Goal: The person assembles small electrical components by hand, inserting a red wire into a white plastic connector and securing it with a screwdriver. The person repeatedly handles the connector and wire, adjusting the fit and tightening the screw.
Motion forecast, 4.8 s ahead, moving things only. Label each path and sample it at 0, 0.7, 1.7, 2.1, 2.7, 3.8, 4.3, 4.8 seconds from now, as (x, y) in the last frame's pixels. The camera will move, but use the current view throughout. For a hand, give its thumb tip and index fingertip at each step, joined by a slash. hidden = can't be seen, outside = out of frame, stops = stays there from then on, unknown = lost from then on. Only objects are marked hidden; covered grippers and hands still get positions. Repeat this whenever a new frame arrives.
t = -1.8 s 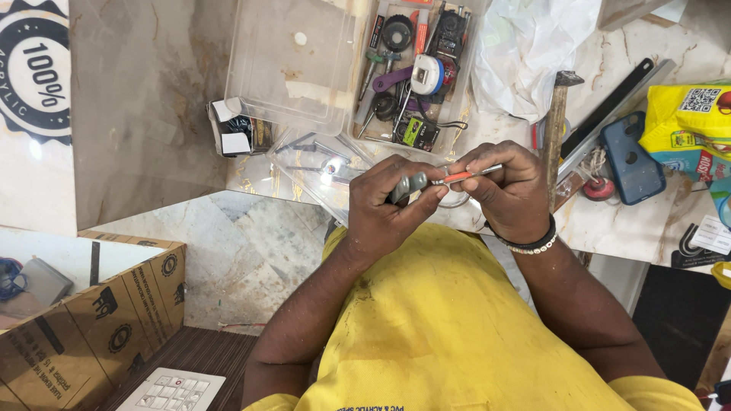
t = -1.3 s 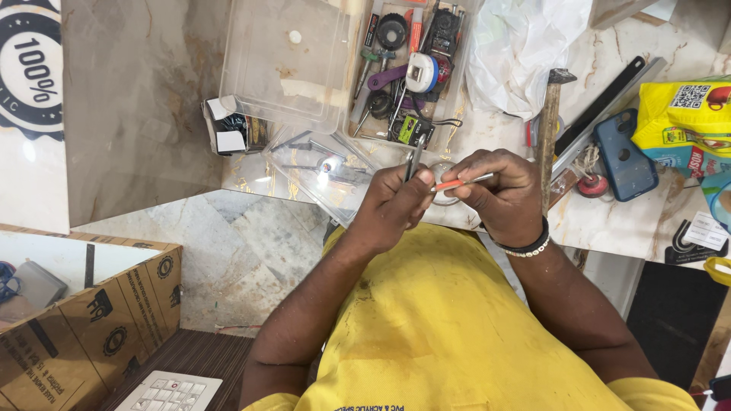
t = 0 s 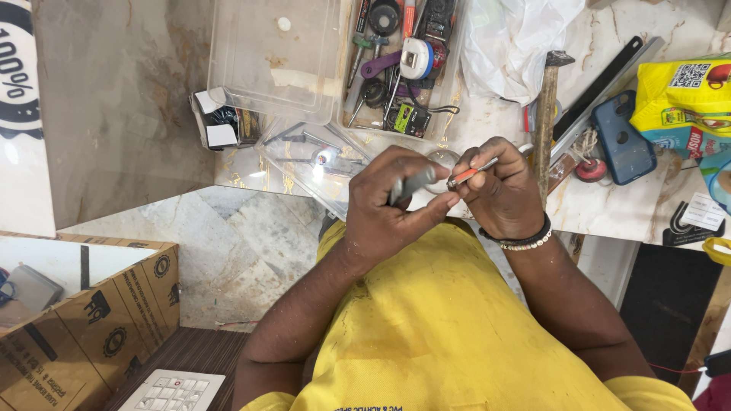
metal bit with orange band: (467, 175) (462, 175) (452, 173) (447, 194) (438, 188) (443, 158) (437, 162) (453, 147)
pair of flat metal spanners: (411, 184) (408, 179) (402, 171) (406, 185) (407, 185) (413, 157) (411, 160) (421, 152)
left hand: (453, 197)/(440, 170) (443, 188)/(432, 176) (427, 181)/(422, 170) (426, 200)/(418, 196) (420, 196)/(412, 197) (428, 164)/(432, 179) (425, 171)/(428, 183) (424, 162)/(423, 158)
right hand: (480, 177)/(478, 163) (471, 183)/(476, 169) (461, 180)/(466, 169) (452, 200)/(456, 189) (441, 194)/(442, 187) (449, 162)/(446, 156) (448, 161)/(448, 157) (456, 153)/(453, 158)

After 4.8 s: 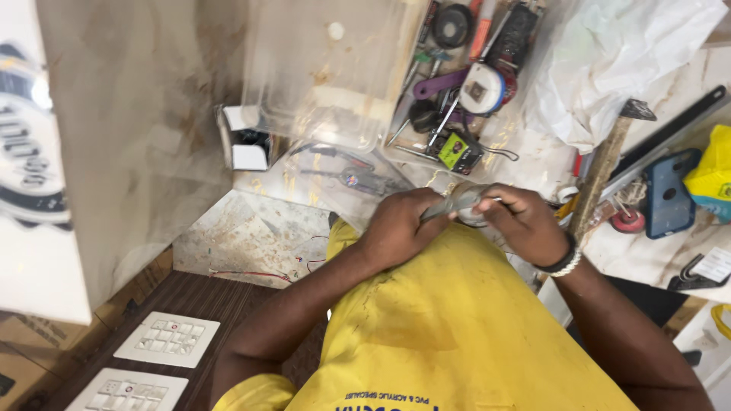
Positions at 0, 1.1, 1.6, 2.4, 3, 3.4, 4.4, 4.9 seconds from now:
metal bit with orange band: (482, 202) (464, 229) (445, 227) (439, 238) (488, 259) (518, 243) (536, 288) hidden
pair of flat metal spanners: (449, 205) (436, 239) (401, 219) (409, 233) (432, 256) (458, 273) (487, 319) (503, 309)
left hand: (451, 218)/(449, 210) (427, 250)/(433, 230) (426, 238)/(426, 222) (422, 242)/(415, 228) (472, 286)/(471, 263) (505, 290)/(503, 251) (541, 312)/(533, 298) (542, 313)/(559, 305)
right hand: (483, 206)/(478, 208) (469, 231)/(458, 227) (456, 233)/(446, 226) (445, 243)/(435, 234) (499, 260)/(488, 252) (528, 251)/(511, 246) (540, 291)/(520, 278) (541, 294)/(507, 286)

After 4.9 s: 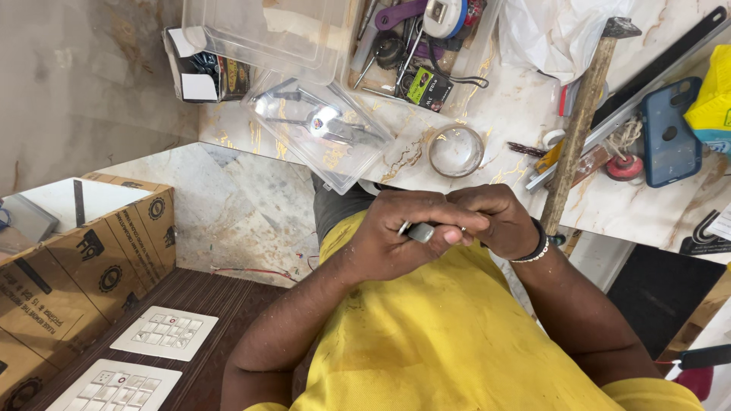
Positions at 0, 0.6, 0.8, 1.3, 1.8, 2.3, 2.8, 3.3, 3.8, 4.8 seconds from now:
metal bit with orange band: hidden hidden hidden (369, 182) (318, 208) (268, 233) (260, 221) (277, 223) (287, 216) (323, 190)
pair of flat metal spanners: (417, 231) (402, 198) (391, 176) (332, 194) (252, 223) (233, 248) (228, 240) (268, 245) (267, 206) (283, 206)
left hand: (460, 234)/(477, 223) (445, 214)/(458, 209) (430, 185)/(442, 175) (354, 205)/(347, 188) (256, 239)/(248, 225) (237, 255)/(231, 245) (238, 244)/(235, 232) (269, 256)/(257, 237) (280, 214)/(292, 234) (311, 206)/(309, 202)
right hand: (478, 228)/(450, 226) (472, 208)/(448, 210) (465, 186)/(445, 188) (396, 175)/(388, 163) (272, 219)/(270, 213) (269, 233)/(274, 226) (271, 223)/(269, 213) (284, 228)/(275, 224) (283, 225)/(268, 216) (318, 201)/(318, 194)

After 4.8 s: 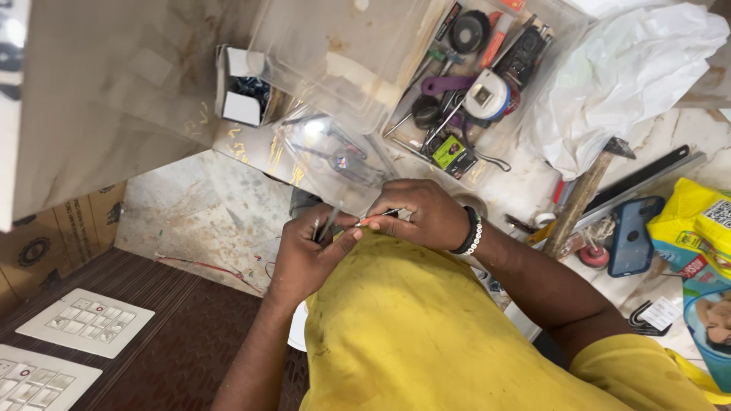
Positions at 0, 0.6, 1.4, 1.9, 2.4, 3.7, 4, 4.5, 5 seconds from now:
metal bit with orange band: (373, 218) (378, 197) (391, 184) (365, 179) (385, 142) hidden hidden hidden hidden
pair of flat metal spanners: (324, 226) (335, 205) (337, 190) (313, 177) (348, 163) (329, 188) (323, 188) (254, 209) (266, 220)
small clear plastic case: (337, 156) (337, 156) (337, 156) (337, 156) (337, 156) (337, 156) (337, 156) (320, 188) (312, 186)
slim translucent plastic tube: (496, 41) (496, 41) (496, 41) (496, 41) (496, 41) (571, 33) (557, 40) (438, 60) (438, 60)
left hand: (356, 231)/(350, 226) (364, 208)/(355, 204) (375, 196)/(371, 190) (351, 183)/(346, 178) (376, 163)/(372, 154) (354, 181)/(348, 172) (347, 183)/(343, 173) (283, 205)/(269, 192) (294, 208)/(293, 198)
right hand: (372, 229)/(371, 221) (380, 203)/(380, 196) (394, 192)/(394, 175) (413, 119)/(449, 57) (458, 88)/(471, 52) (542, 37)/outside (525, 37)/outside (357, 273)/(343, 242) (338, 278)/(332, 255)

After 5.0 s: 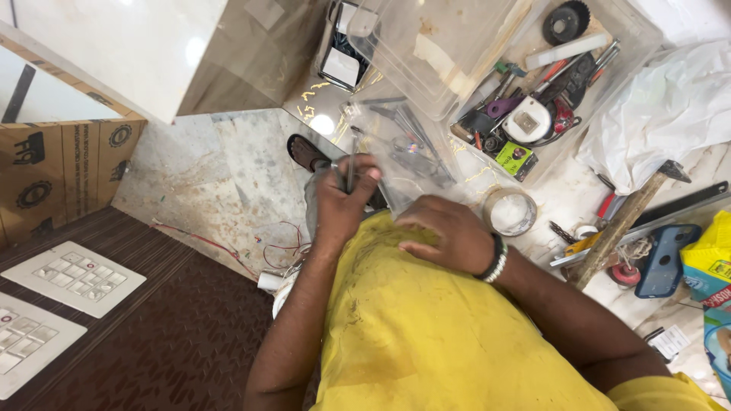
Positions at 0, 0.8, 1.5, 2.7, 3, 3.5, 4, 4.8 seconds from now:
metal bit with orange band: hidden hidden (373, 212) (395, 237) (395, 230) (403, 229) stops
pair of flat metal spanners: (346, 175) (390, 114) (327, 205) (325, 253) (333, 246) (351, 254) (373, 247) (376, 268)
left hand: (378, 167)/(375, 159) (409, 123)/(410, 113) (360, 211)/(360, 202) (372, 246)/(367, 235) (376, 239)/(370, 229) (384, 242)/(375, 232) (384, 243)/(376, 240) (395, 263)/(381, 236)
right hand: (405, 244)/(404, 220) (410, 154)/(413, 140) (396, 235)/(401, 212) (429, 241)/(425, 224) (424, 231)/(421, 211) (430, 227)/(425, 209) (421, 223)/(427, 221) (426, 219)/(432, 215)

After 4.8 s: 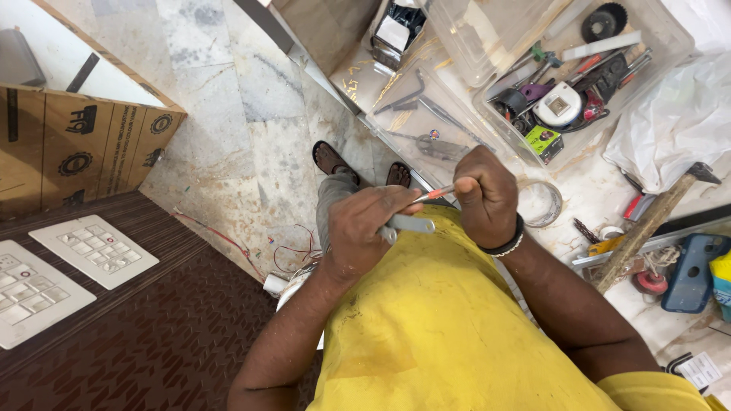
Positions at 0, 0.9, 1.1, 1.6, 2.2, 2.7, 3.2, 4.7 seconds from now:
metal bit with orange band: (434, 194) (426, 199) (432, 194) (436, 194) (416, 200) (436, 198) (435, 200) (418, 111)
pair of flat metal spanners: (404, 225) (386, 182) (393, 200) (420, 221) (374, 193) (414, 208) (415, 209) (390, 103)
left hand: (423, 222)/(414, 193) (404, 188)/(402, 222) (414, 200)/(414, 217) (418, 212)/(415, 194) (394, 194)/(390, 222) (407, 212)/(419, 194) (412, 213)/(416, 200) (406, 108)/(396, 109)
right hand: (459, 182)/(461, 187) (439, 203)/(452, 192) (443, 192)/(453, 180) (460, 170)/(455, 195) (434, 203)/(438, 194) (453, 206)/(448, 198) (452, 189)/(454, 200) (423, 164)/(430, 147)

